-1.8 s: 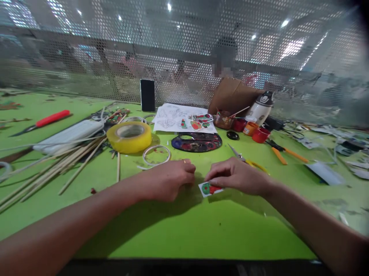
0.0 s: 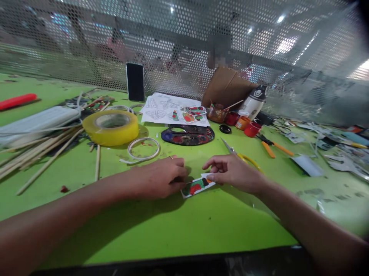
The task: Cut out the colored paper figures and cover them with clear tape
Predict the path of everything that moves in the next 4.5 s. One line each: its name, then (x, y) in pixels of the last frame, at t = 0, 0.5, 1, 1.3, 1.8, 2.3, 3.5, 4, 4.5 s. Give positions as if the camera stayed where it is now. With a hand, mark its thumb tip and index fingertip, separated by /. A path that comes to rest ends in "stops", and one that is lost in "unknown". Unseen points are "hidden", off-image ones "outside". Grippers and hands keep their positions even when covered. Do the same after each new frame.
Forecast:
left hand: (186, 185)/(180, 189) (185, 185)/(180, 188) (183, 186)/(180, 190) (183, 187)/(180, 190) (185, 186)/(180, 190) (186, 185)/(180, 191) (185, 187)/(181, 187) (187, 191)/(194, 199) (187, 200)/(196, 200)
right hand: (208, 179)/(204, 173) (208, 180)/(203, 174) (209, 180)/(203, 174) (210, 180)/(203, 175) (210, 180)/(203, 175) (210, 182)/(203, 175) (212, 181)/(208, 175) (218, 175)/(211, 178) (201, 226)/(199, 199)

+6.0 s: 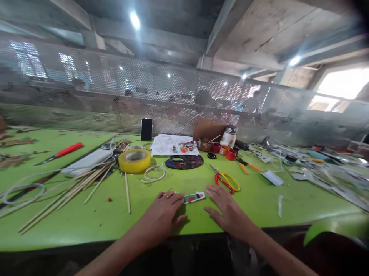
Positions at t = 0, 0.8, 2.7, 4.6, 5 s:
green, red and orange paper figure: (194, 197) (194, 198) (160, 154) (173, 163) (174, 163)
scissors with red and yellow handles: (224, 179) (224, 179) (200, 188) hidden hidden
left hand: (185, 217)/(188, 200) (173, 202)/(174, 197) (162, 151)/(161, 151) (177, 158)/(175, 159) (177, 156)/(177, 158)
right hand: (205, 209)/(202, 192) (198, 187)/(195, 175) (193, 195)/(188, 190) unknown

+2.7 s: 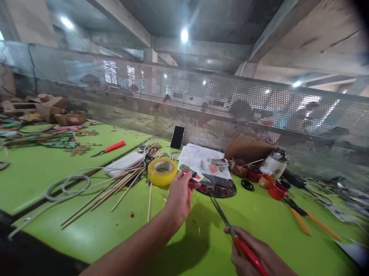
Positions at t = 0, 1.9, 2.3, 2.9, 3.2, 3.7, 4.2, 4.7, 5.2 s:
green, red and orange paper figure: (190, 172) (203, 189) (204, 190) (204, 183) (205, 184) stops
scissors with red and yellow handles: (236, 238) hidden hidden (229, 222) (232, 224) (230, 227) stops
left hand: (194, 172)/(192, 172) (211, 189)/(208, 188) (213, 187)/(212, 188) (210, 181)/(211, 186) (214, 182)/(215, 188) (216, 185)/(212, 193) (215, 185)/(213, 193) (213, 188)/(212, 194) (212, 188)/(212, 195)

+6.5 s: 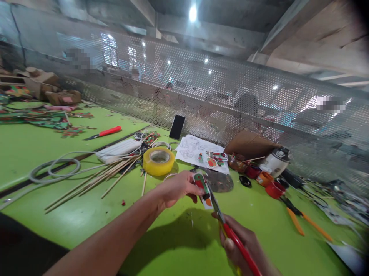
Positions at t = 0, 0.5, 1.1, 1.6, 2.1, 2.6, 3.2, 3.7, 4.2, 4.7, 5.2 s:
green, red and orange paper figure: (203, 190) (205, 186) (207, 191) (211, 196) (210, 197) (211, 205) (199, 208) (191, 212) (193, 213) (193, 216) (193, 218)
scissors with red and yellow handles: (226, 228) (226, 226) (226, 227) (226, 228) (227, 228) (228, 225) (230, 224) (232, 233) (230, 234) (230, 236) (230, 238)
left hand: (209, 195)/(206, 195) (208, 179)/(206, 189) (210, 185)/(208, 195) (214, 192)/(212, 205) (213, 191)/(213, 204) (214, 199)/(215, 210) (200, 202)/(200, 206) (196, 204)/(191, 205) (198, 205)/(193, 206) (199, 206)/(192, 206) (199, 209)/(191, 209)
right hand: (222, 239)/(210, 219) (227, 239)/(211, 216) (227, 239)/(210, 224) (227, 236)/(208, 218) (225, 234)/(209, 222) (224, 226)/(211, 225) (226, 226)/(213, 222) (233, 249)/(215, 226) (233, 253)/(210, 228) (233, 257)/(210, 229) (235, 258)/(211, 233)

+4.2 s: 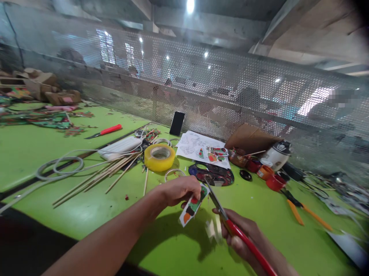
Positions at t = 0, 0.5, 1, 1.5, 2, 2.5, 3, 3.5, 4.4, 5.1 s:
green, red and orange paper figure: (193, 205) (194, 208) (193, 210) (194, 211) (194, 210) (194, 210) (194, 213) (202, 189) (209, 183) (204, 203)
scissors with red and yellow handles: (229, 224) (229, 226) (229, 227) (229, 226) (229, 227) (229, 226) (228, 226) (232, 213) (257, 219) (257, 219)
left hand: (198, 198)/(194, 199) (199, 199)/(192, 199) (199, 202)/(191, 202) (199, 201)/(191, 200) (199, 201)/(191, 199) (198, 199)/(195, 205) (199, 201)/(196, 207) (200, 182)/(199, 188) (211, 184)/(207, 175) (200, 205)/(206, 193)
right hand: (231, 241)/(210, 220) (232, 245)/(211, 221) (234, 246)/(211, 224) (235, 248)/(211, 218) (235, 252)/(212, 224) (237, 248)/(210, 219) (233, 249)/(210, 219) (223, 212)/(222, 203) (224, 205)/(225, 187) (211, 125)/(213, 123)

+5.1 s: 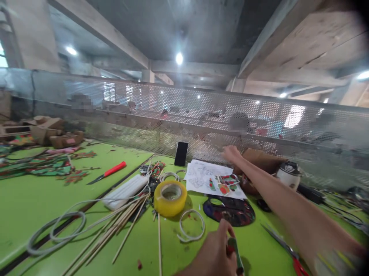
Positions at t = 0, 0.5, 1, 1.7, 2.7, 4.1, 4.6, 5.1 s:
green, red and orange paper figure: (235, 255) (244, 274) hidden hidden outside (252, 219) (263, 210) (245, 260)
stack of white sheets with drawings: (213, 179) (213, 179) (211, 178) (215, 174) (217, 160) (225, 184) stops
left hand: (232, 259)/(234, 239) (234, 267)/(238, 248) unknown
right hand: (218, 153)/(219, 150) (219, 209)/(216, 207) (203, 182)/(204, 179) (204, 177)/(205, 173) (211, 168)/(213, 165) (265, 225)/(260, 218) (276, 219)/(271, 212) (256, 260)/(252, 258)

